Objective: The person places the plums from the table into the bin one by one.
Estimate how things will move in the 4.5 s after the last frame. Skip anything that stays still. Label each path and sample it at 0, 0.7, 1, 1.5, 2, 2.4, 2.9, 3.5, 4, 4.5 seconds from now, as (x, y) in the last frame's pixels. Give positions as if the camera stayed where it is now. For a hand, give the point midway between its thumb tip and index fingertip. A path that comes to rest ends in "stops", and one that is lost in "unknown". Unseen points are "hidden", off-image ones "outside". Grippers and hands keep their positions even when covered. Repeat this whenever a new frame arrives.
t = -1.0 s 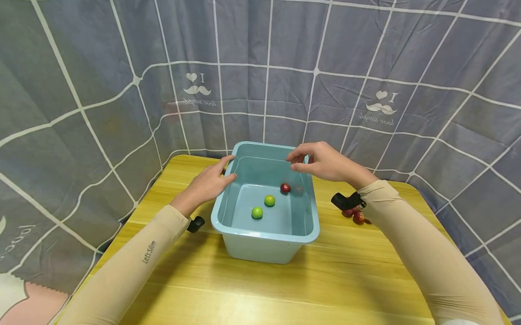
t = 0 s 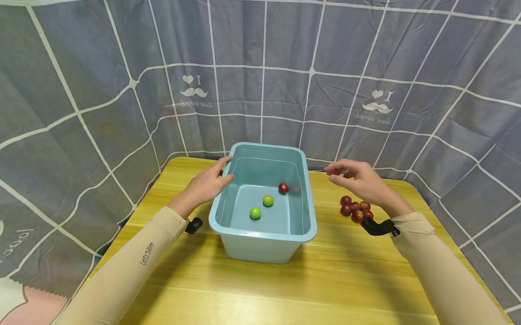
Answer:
right hand: (326, 174) (348, 184) (356, 190) (365, 199) (371, 204) (373, 209) (373, 211) (369, 210) (367, 211) (364, 212)

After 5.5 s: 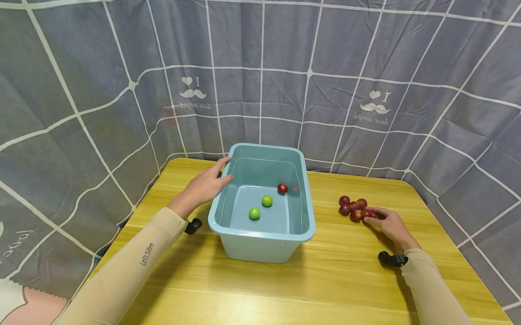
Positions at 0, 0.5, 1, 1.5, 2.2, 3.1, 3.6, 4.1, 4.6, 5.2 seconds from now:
red plum: (367, 215) (367, 213) (368, 208) (363, 195) (351, 176) (326, 152) (307, 147) (287, 152) (271, 150) (265, 162)
right hand: (363, 213) (365, 211) (366, 206) (361, 195) (349, 176) (323, 152) (303, 147) (283, 153) (266, 152) (260, 164)

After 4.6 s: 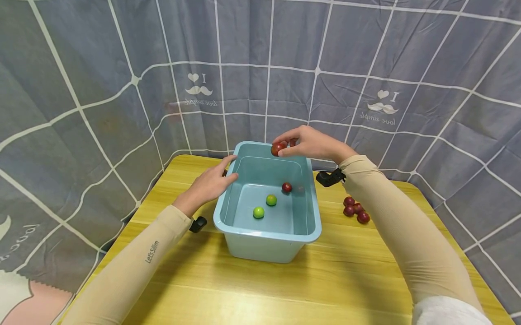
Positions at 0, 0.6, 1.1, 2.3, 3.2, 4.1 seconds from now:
red plum: (278, 149) (271, 161) (270, 169) (247, 185) stops
right hand: (273, 150) (266, 163) (265, 170) (293, 166) (339, 180) (361, 196)

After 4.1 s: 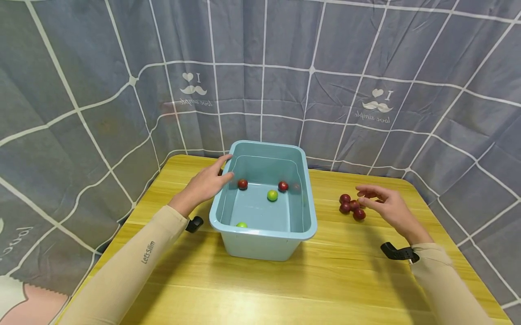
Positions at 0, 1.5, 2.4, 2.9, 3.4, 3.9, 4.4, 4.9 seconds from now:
dark red plum: (359, 214) (359, 214) (360, 213) (359, 213) (359, 212) (360, 210) (361, 206) (359, 198)
right hand: (356, 194) (363, 210) (359, 212) (359, 213) (358, 213) (360, 211) (360, 205) (360, 197)

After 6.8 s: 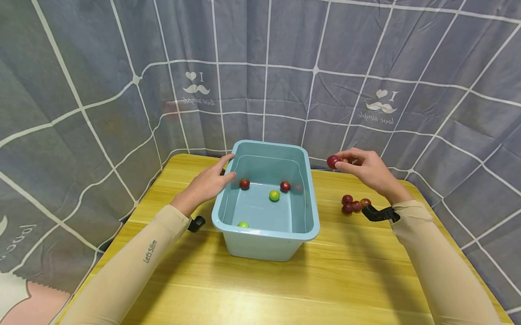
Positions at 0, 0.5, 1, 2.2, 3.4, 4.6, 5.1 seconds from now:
dark red plum: (333, 162) (322, 155) (307, 149) (276, 153) (265, 191) stops
right hand: (332, 162) (321, 155) (306, 149) (274, 152) (279, 159) (331, 165) (347, 173)

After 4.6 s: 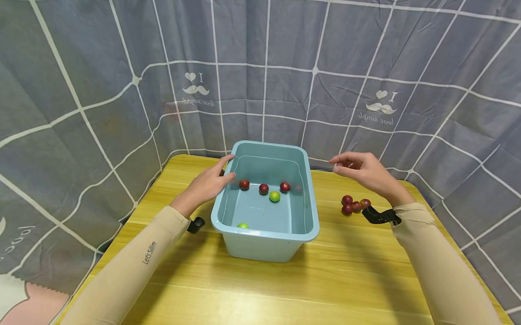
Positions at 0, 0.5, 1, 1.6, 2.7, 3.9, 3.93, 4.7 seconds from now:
right hand: (330, 166) (346, 174) (356, 182) (363, 189) (367, 198) (364, 204) stops

